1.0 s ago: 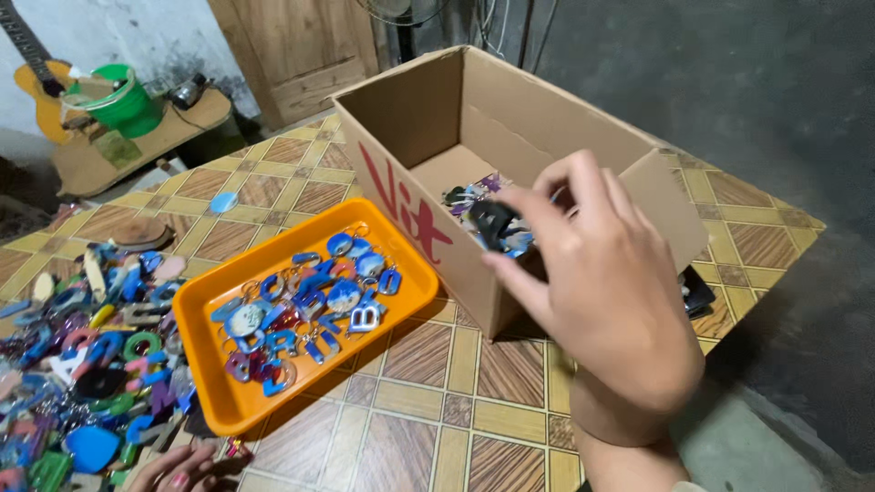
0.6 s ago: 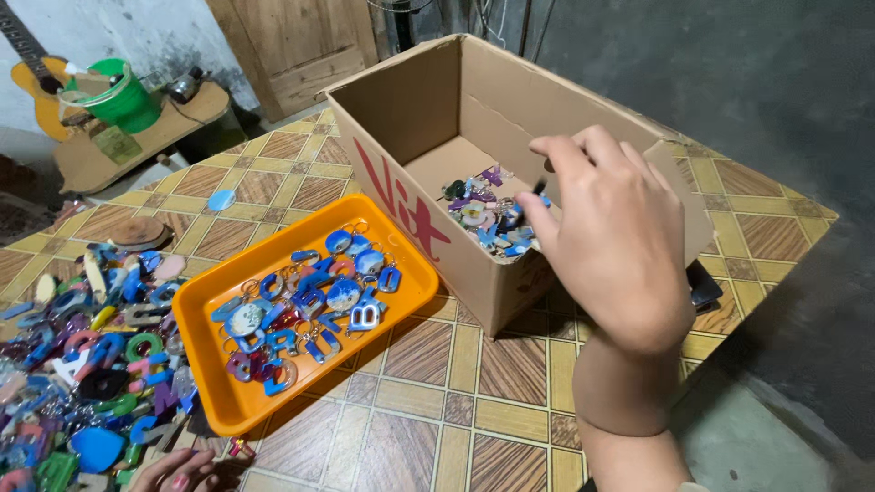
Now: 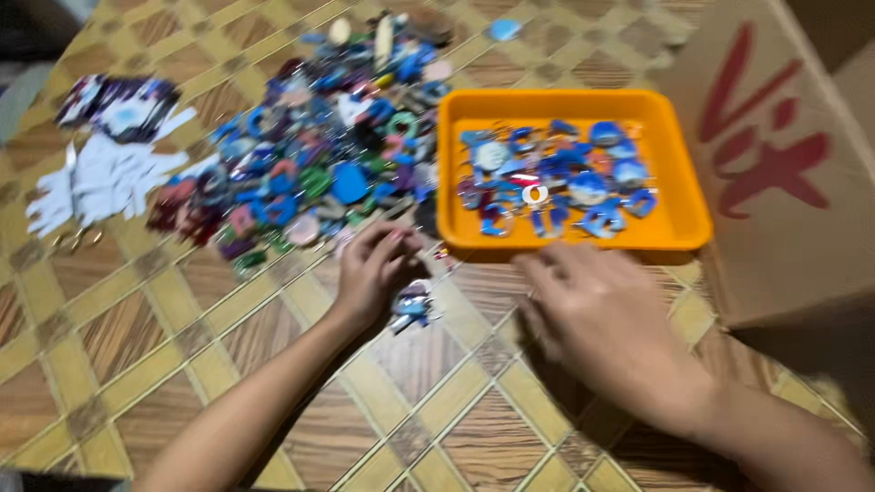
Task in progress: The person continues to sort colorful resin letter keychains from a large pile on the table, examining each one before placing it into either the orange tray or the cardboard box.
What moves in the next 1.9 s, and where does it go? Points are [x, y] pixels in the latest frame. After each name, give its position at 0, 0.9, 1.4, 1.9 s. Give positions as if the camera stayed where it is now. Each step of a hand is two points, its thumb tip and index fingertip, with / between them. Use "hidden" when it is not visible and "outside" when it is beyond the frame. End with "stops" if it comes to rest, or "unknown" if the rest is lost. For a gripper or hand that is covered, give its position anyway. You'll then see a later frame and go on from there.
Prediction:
purple and blue letter keychain: [414, 295] [461, 267] stops
left hand: [396, 235]/[405, 232] [442, 271]/[443, 246] [451, 277]/[450, 238] [461, 294]/[453, 254]
right hand: [524, 291]/[527, 256] [466, 281]/[459, 249] [470, 272]/[471, 229] [494, 255]/[479, 232]

